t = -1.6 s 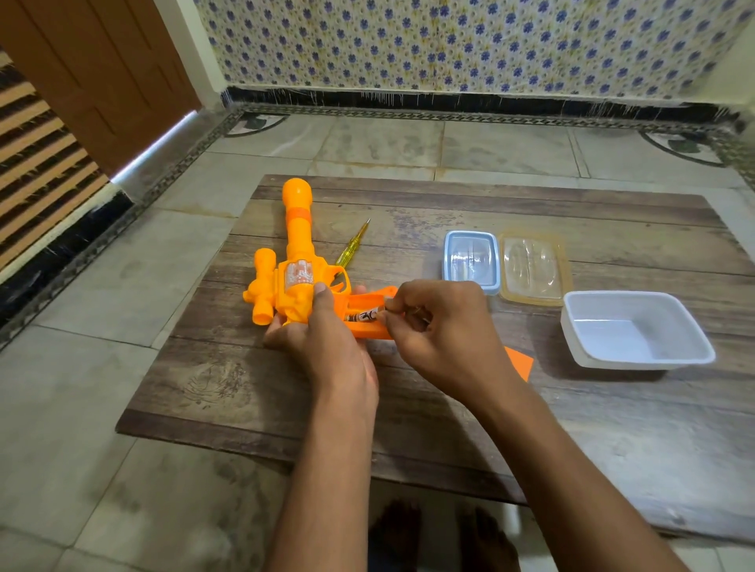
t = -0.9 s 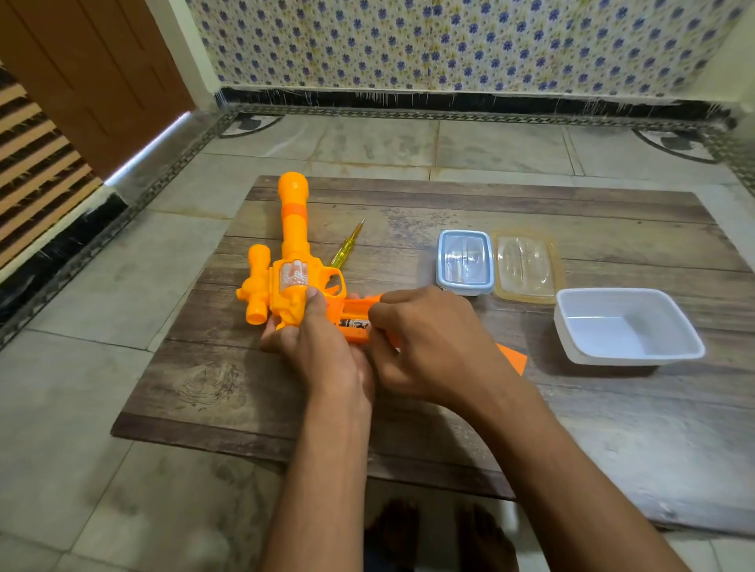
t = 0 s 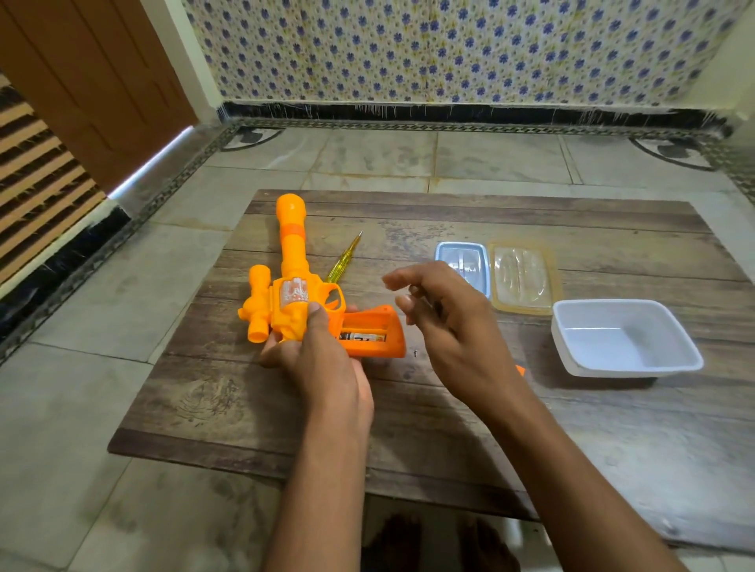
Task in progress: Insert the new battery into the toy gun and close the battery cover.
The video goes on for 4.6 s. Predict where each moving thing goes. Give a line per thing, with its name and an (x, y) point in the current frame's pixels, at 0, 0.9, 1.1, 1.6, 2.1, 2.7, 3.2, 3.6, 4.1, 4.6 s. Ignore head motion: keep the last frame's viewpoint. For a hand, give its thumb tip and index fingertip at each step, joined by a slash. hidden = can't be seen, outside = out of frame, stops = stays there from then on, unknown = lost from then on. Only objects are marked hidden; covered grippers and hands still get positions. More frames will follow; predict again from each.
AA battery: (363, 337) (364, 347) hidden hidden hidden (360, 350) (368, 355) (364, 354) (365, 356) hidden
AA battery: (415, 292) hidden hidden hidden hidden (363, 339) (370, 345) (367, 345) (364, 345) hidden
orange battery cover: (520, 370) (520, 370) (520, 370) (520, 370) (520, 370) (520, 370) (520, 370) (496, 385) (413, 357) (372, 365)
left hand: (319, 305)/(288, 309) (324, 312)/(280, 320) (325, 310)/(281, 316) (317, 306)/(287, 314) (321, 314)/(288, 318) (316, 308)/(277, 318) (345, 316)/(283, 321) (340, 321)/(283, 323) (335, 323)/(276, 326) (328, 323)/(283, 327)
right hand: (405, 294)/(387, 278) (373, 318)/(362, 312) (366, 326)/(350, 315) (371, 327)/(367, 334) (369, 350)/(368, 359) (409, 332)/(382, 313) (483, 366)/(478, 346) (486, 393)/(482, 354) (402, 367)/(400, 322) (361, 374)/(360, 335)

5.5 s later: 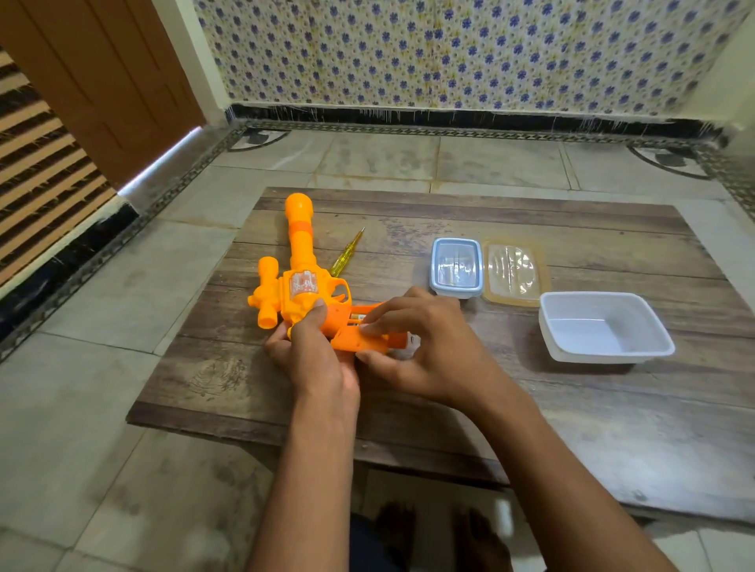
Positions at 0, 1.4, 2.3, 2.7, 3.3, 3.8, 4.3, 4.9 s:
orange toy gun: (303, 283) (297, 281) (298, 282) (301, 281) (310, 277) stops
orange battery cover: (360, 339) (356, 323) (375, 322) (380, 319) (391, 317) (379, 316) stops
left hand: (329, 304)/(304, 301) (332, 298)/(305, 303) (352, 310)/(299, 302) (356, 307)/(301, 300) (368, 304)/(308, 301) stops
right hand: (361, 354)/(359, 334) (371, 330)/(368, 324) (407, 338)/(411, 334) (420, 332)/(420, 322) (414, 298)/(405, 293) (399, 316)/(392, 305) (395, 316)/(395, 294) (395, 310)/(390, 299)

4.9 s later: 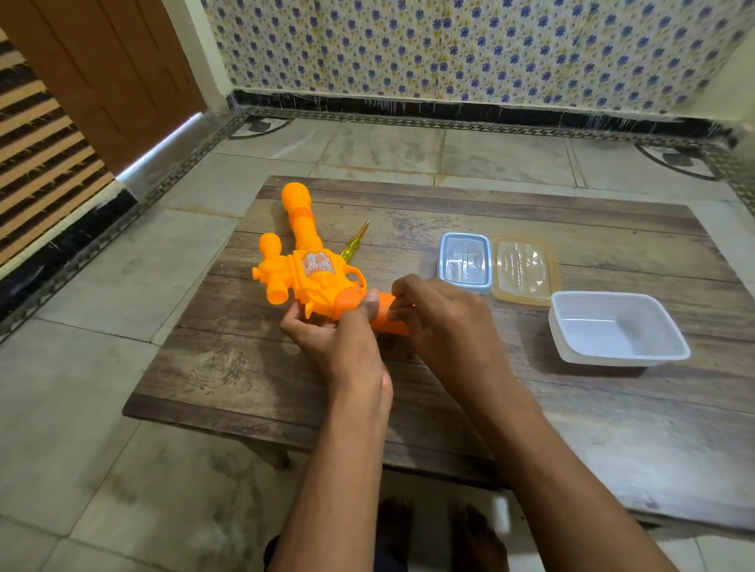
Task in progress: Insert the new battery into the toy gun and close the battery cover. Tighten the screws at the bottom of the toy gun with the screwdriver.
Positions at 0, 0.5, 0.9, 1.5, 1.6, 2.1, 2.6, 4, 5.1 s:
orange toy gun: (317, 264) (313, 267) (312, 267) (312, 266) (311, 265) (312, 264) (294, 274) (329, 251) (346, 257)
orange battery cover: (386, 315) (380, 312) (381, 312) (383, 311) (381, 310) (388, 314) (368, 329) (411, 309) (414, 320)
yellow screwdriver: (354, 243) (354, 243) (354, 243) (354, 243) (354, 243) (354, 243) (354, 243) (446, 246) (439, 265)
small metal screw: hidden hidden hidden hidden hidden hidden (358, 334) (402, 315) (401, 322)
left hand: (379, 295)/(311, 289) (373, 296)/(308, 290) (371, 296)/(309, 291) (370, 294)/(310, 291) (371, 293)/(311, 290) (372, 292)/(310, 288) (346, 311)/(287, 298) (386, 292)/(360, 264) (393, 297)/(368, 271)
right hand: (403, 306)/(398, 294) (398, 310)/(399, 306) (397, 316)/(399, 301) (415, 330)/(383, 313) (413, 331)/(386, 316) (420, 326)/(397, 316) (412, 289)/(398, 280) (449, 251)/(452, 241) (445, 256)/(447, 245)

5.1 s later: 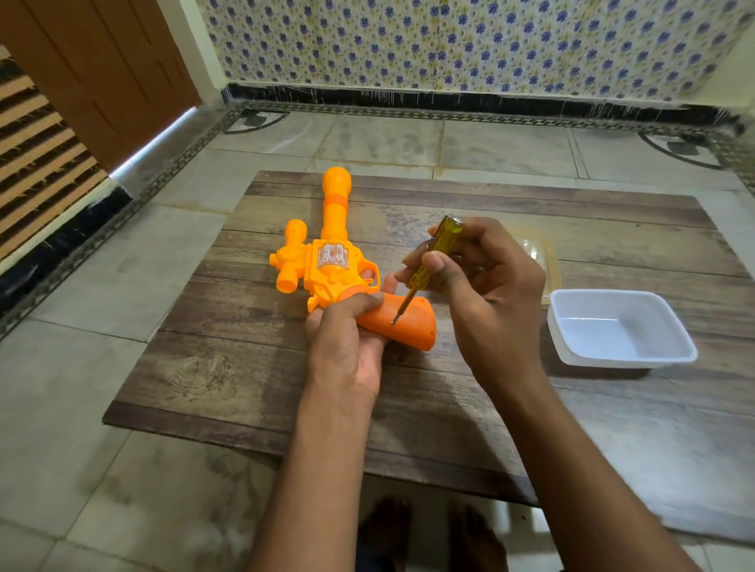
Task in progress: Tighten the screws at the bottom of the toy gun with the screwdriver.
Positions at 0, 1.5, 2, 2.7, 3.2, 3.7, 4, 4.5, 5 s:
yellow screwdriver: (428, 264) (438, 262) (427, 261) (438, 262) (419, 271) (411, 273) (410, 273) (415, 272) (426, 275)
left hand: (383, 298)/(358, 270) (395, 300)/(365, 266) stops
right hand: (435, 255)/(438, 242) (446, 248)/(453, 242) (425, 253)/(441, 234) (445, 258)/(454, 206) (410, 263)/(412, 215) (417, 252)/(408, 219) (415, 245)/(408, 216) (421, 257)/(406, 214) (407, 251)/(415, 228)

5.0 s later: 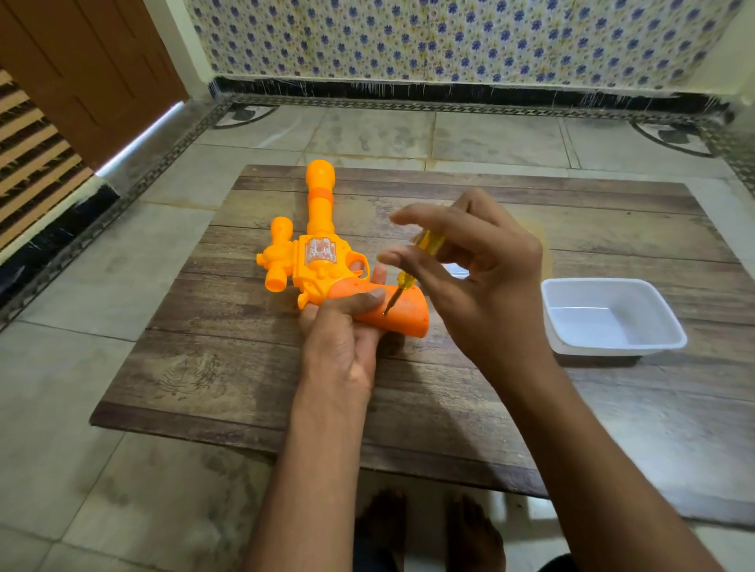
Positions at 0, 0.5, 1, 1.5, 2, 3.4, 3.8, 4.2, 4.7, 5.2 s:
yellow screwdriver: (413, 267) (413, 271) (402, 267) (394, 268) (396, 266) (401, 268) (400, 269) (397, 272) (397, 268) (387, 274)
left hand: (389, 296)/(354, 259) (388, 295)/(360, 265) (386, 295)/(355, 259) (392, 284)/(356, 264) (381, 283)/(352, 265) (384, 280)/(350, 259) (384, 280)/(352, 260) (380, 284)/(350, 262) (382, 282)/(348, 261) (373, 290)/(340, 270)
right hand: (394, 242)/(401, 219) (413, 272)/(384, 235) (410, 240)/(406, 197) (397, 246)/(392, 208) (394, 252)/(390, 217) (393, 251)/(395, 213) (391, 251)/(391, 221) (385, 255)/(389, 231) (387, 256)/(386, 224) (396, 265)/(381, 250)

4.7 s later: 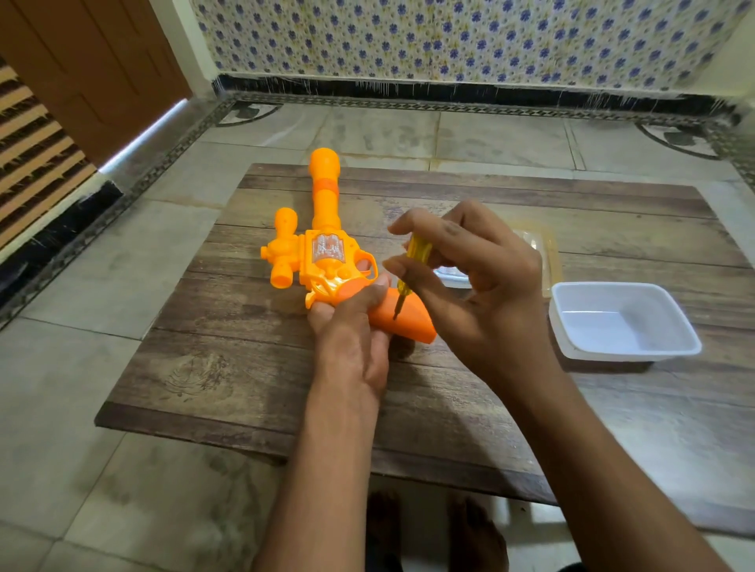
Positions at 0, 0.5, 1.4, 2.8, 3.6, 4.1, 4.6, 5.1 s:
orange toy gun: (328, 248) (318, 252) (324, 246) (324, 252) (324, 253) (316, 259) (302, 260) (294, 274)
orange battery cover: (407, 315) (400, 316) (405, 312) (405, 316) (400, 321) (385, 329) (364, 346) (355, 348)
yellow screwdriver: (409, 271) (398, 277) (411, 271) (415, 274) (413, 273) (451, 248) (430, 253) hidden
left hand: (391, 284)/(356, 262) (382, 292)/(348, 271) (385, 287)/(360, 264) (383, 287)/(357, 266) (383, 288)/(358, 269) (374, 299)/(351, 281) (340, 290)/(319, 305) (318, 301)/(282, 308)
right hand: (400, 258)/(399, 226) (408, 268)/(393, 252) (417, 267)/(401, 239) (427, 273)/(408, 233) (410, 262)/(420, 227) (463, 237)/(471, 222) (441, 256)/(442, 244) (403, 288)/(400, 278)

